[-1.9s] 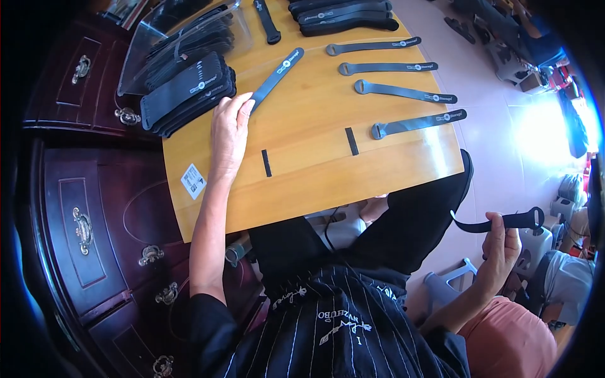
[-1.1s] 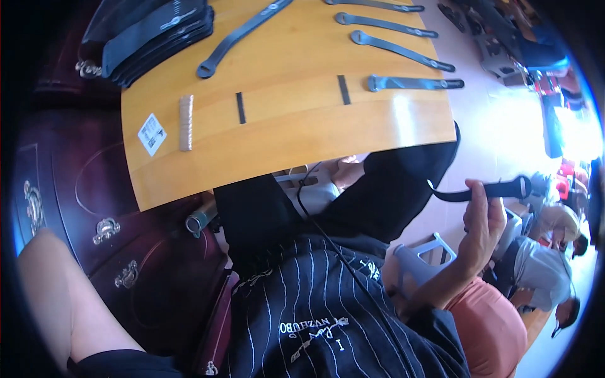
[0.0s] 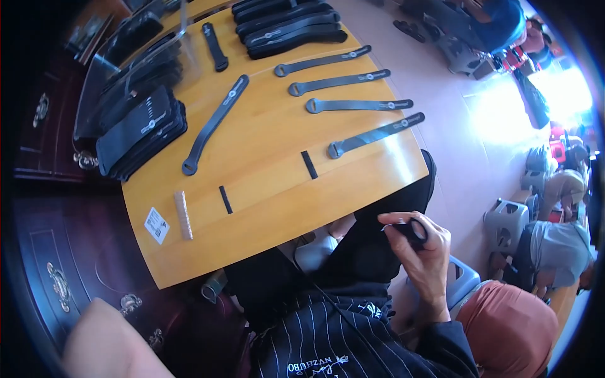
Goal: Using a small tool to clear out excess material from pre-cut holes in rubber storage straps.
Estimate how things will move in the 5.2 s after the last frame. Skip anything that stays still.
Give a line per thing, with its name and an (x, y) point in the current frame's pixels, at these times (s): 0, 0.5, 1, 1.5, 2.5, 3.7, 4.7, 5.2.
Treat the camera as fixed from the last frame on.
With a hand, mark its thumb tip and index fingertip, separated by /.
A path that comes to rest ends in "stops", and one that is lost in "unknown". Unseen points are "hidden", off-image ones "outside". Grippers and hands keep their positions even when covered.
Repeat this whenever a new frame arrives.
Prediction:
dark gray storage strap: (406, 230) (336, 236) (302, 244) (275, 199) (266, 171) (268, 169) stops
small metal-tipped hand tool: (389, 226) (339, 235) (372, 225) (349, 174) (333, 134) (330, 136) (295, 145) (375, 139)
left hand: (106, 343)/(123, 201) (342, 287)/(316, 212) (238, 246)/(236, 233) (212, 220)/(216, 214) (214, 192)/(209, 188) (218, 190)/(213, 186) (264, 197)/(254, 165) (295, 196)/(283, 153)
right hand: (388, 231)/(387, 213) (356, 243)/(350, 214) (361, 252)/(366, 229) (332, 180)/(332, 181) (322, 144)/(330, 137) (325, 144)/(331, 139) (295, 155)/(303, 150) (367, 148)/(369, 133)

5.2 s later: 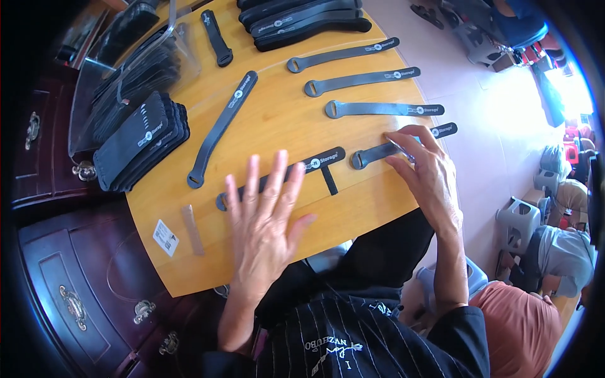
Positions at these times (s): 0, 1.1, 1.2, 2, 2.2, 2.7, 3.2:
dark gray storage strap: (402, 145) (292, 222) (289, 221) (273, 182) (273, 180) (268, 182) (267, 182)
small metal-tipped hand tool: (400, 149) (380, 199) (380, 198) (369, 158) stops
left hand: (311, 212)/(298, 165) (236, 238)/(237, 229) (234, 238)/(235, 228) (226, 218)/(223, 207) (225, 218)/(218, 208) (229, 216)/(223, 207) (228, 210)/(223, 205)
right hand: (391, 160)/(393, 141) (364, 208)/(370, 197) (363, 207)/(368, 197) (350, 161)/(354, 162) (350, 162)/(361, 166) stops

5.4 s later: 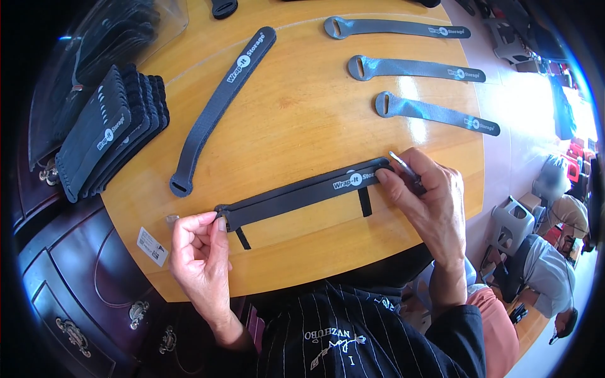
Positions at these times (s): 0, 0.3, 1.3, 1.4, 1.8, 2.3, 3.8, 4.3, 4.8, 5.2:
dark gray storage strap: (439, 114) (439, 114) (439, 114) (439, 114) (439, 114) (439, 114) (324, 248) (316, 221) (315, 208) (316, 204)
small metal-tipped hand tool: (406, 169) (403, 168) (416, 157) (416, 160) (327, 182) (359, 152) (412, 222) (431, 206) (438, 194) (439, 188)
left hand: (221, 221)/(212, 219) (221, 221)/(213, 218) (226, 219)/(226, 219) (218, 220)/(219, 216) (296, 242)/(275, 188) (291, 237)/(273, 185) (259, 271)/(258, 255) (231, 244)/(226, 229) (233, 229)/(218, 224) (233, 226)/(218, 223)
right hand: (382, 173)/(398, 179) (382, 173)/(398, 177) (390, 166)/(395, 159) (390, 169)/(397, 161) (320, 195)/(348, 189) (347, 160)/(371, 161) (397, 232)/(406, 219) (396, 220)/(405, 213) (401, 202)/(415, 199) (400, 196)/(417, 193)

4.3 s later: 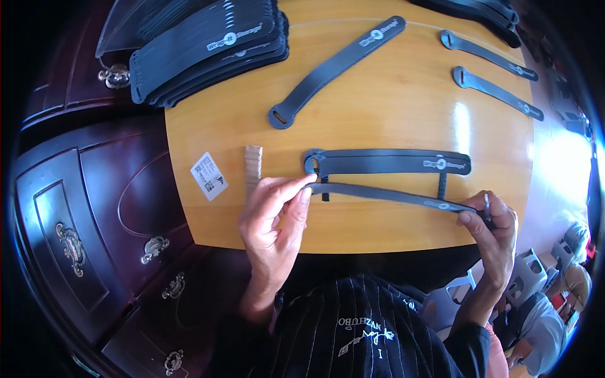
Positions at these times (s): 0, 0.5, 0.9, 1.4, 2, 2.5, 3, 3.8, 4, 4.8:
dark gray storage strap: (389, 196) (391, 184) (392, 180) (390, 181) (391, 177) (391, 174) (389, 174) (389, 170) (386, 168) (387, 164)
small metal-tipped hand tool: (488, 209) (495, 200) (497, 195) (495, 191) (486, 191) (481, 182) (478, 179) (484, 167) (490, 172) (429, 154)
left hand: (307, 192)/(308, 176) (312, 180)/(301, 169) (312, 177)/(300, 168) (313, 177)/(303, 169) (305, 176)/(296, 172) (302, 175)/(294, 173) (302, 176)/(292, 174) (303, 174)/(303, 168) (289, 176)/(289, 166) (368, 206)/(379, 160)
right hand: (458, 214)/(465, 210) (465, 200)/(475, 200) (466, 193)/(478, 196) (465, 189)/(477, 193) (464, 183)/(471, 184) (459, 177)/(469, 183) (457, 175)/(469, 182) (460, 168)/(465, 167) (462, 171)/(470, 171) (417, 163)/(436, 166)

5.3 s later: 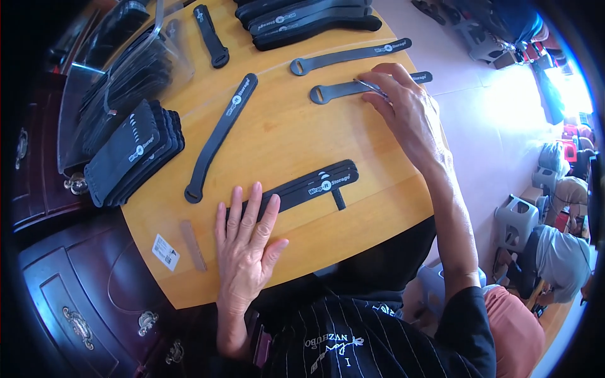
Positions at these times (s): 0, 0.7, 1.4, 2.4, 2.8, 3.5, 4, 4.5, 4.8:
dark gray storage strap: (368, 86) (340, 241) (300, 229) (294, 214) (296, 212) (295, 209) stops
small metal-tipped hand tool: (372, 88) (357, 241) (402, 195) (403, 176) (404, 175) (390, 174) (384, 174) (382, 174) (378, 174)
left hand: (286, 238)/(275, 197) (302, 264)/(297, 249) (239, 252)/(235, 240) (238, 236)/(224, 230) (240, 236)/(228, 229) (232, 237)/(222, 234) (229, 238)/(221, 236) (229, 238)/(221, 236) (228, 235)/(217, 232)
right hand: (368, 95)/(375, 85) (356, 245)/(358, 233) (374, 213)/(383, 206) (372, 190)/(386, 188) (373, 187)/(386, 186) (358, 187)/(375, 185) stops

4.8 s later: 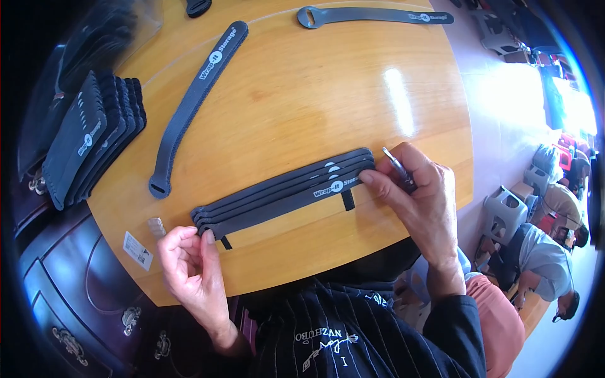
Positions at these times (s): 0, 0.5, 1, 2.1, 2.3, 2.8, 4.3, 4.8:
dark gray storage strap: (376, 14) (376, 14) (376, 14) (376, 14) (389, 17) (425, 110) (300, 253) (292, 223)
small metal-tipped hand tool: (398, 167) (413, 163) (414, 179) (403, 42) (384, 20) (430, 102) (427, 203) (433, 188)
left hand: (207, 231)/(194, 230) (213, 229)/(207, 229) (193, 249)/(184, 234) (287, 234)/(265, 182) (288, 234)/(268, 182) (274, 247)/(238, 202) (221, 278)/(223, 263) (221, 246)/(204, 236)
right hand: (368, 176)/(390, 176) (375, 172)/(382, 167) (373, 181)/(389, 175) (373, 64)/(384, 56) (374, 27)/(378, 14) (416, 126)/(430, 116) (391, 222)/(399, 215) (394, 202)/(408, 197)

